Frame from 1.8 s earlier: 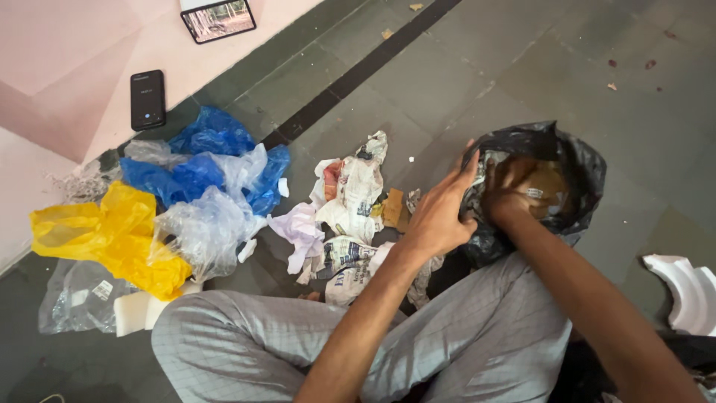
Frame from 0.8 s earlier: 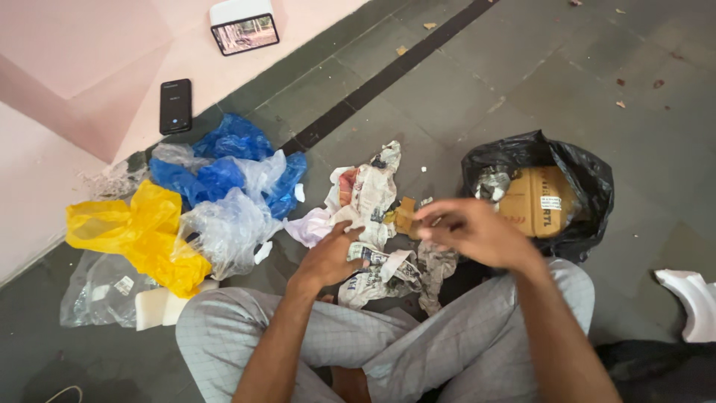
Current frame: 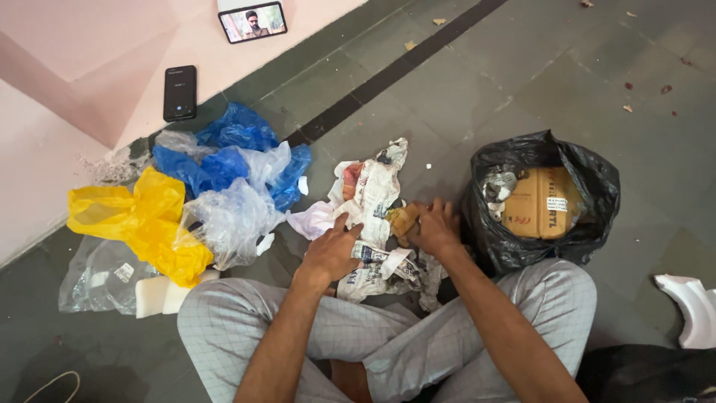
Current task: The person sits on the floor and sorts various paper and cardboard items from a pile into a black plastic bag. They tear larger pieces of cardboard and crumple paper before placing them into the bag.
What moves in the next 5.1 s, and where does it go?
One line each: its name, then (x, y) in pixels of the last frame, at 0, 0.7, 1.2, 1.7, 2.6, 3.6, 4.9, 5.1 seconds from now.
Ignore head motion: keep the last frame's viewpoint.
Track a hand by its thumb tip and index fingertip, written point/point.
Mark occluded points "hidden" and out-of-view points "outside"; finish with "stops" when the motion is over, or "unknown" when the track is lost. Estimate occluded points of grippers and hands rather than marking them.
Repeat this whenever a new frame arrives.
small torn cardboard scrap: (405, 217) (397, 219) (395, 198) (402, 197) (388, 211) (389, 201) (392, 218) (391, 220)
flat corrugated cardboard piece: hidden hidden (384, 211) (386, 211) (378, 219) (379, 236) stops
left hand: (357, 268)/(360, 226) (368, 251)/(362, 204) (376, 219)/(374, 201) (369, 208)/(368, 199) (367, 202)/(366, 188) (379, 214)/(372, 189) (374, 221)/(378, 218) (375, 221)/(377, 219)
right hand: (406, 242)/(414, 203) (401, 231)/(410, 217) (406, 205)/(402, 204) (411, 203)/(413, 189) (394, 215)/(400, 205) (400, 210)/(399, 213) (397, 223)/(398, 214) (396, 224)/(398, 216)

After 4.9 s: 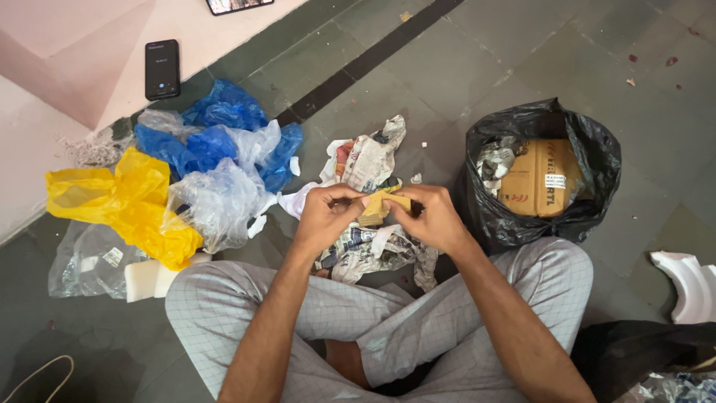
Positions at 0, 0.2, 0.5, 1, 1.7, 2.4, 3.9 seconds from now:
small torn cardboard scrap: (384, 199) (383, 201) (382, 201) (382, 201) (545, 145) (514, 185) (515, 160)
flat corrugated cardboard piece: (370, 217) (370, 217) (370, 217) (370, 217) (372, 209) (372, 208) (383, 186)
left hand: (365, 203)/(369, 200) (366, 203)/(369, 201) (366, 203)/(366, 199) (365, 203)/(364, 201) (374, 220)/(381, 211) (363, 226)/(363, 212) (371, 192)/(363, 168)
right hand: (389, 204)/(390, 195) (388, 205)/(390, 197) (388, 206)/(388, 199) (387, 208)/(387, 200) (552, 162)/(567, 136) (500, 168)/(495, 159) (404, 208)/(395, 189)

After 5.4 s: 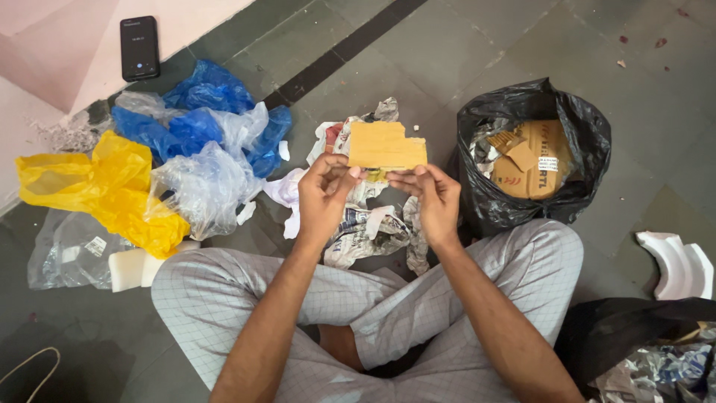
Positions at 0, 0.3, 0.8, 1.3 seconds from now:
flat corrugated cardboard piece: (385, 147) (378, 152) (373, 303) (369, 308)
left hand: (355, 171)/(352, 166) (347, 172)/(351, 170) (371, 187)/(377, 182) (364, 185)/(364, 178)
right hand: (422, 167)/(403, 168) (411, 172)/(399, 169) (391, 186)/(383, 188) (376, 324)/(361, 283)

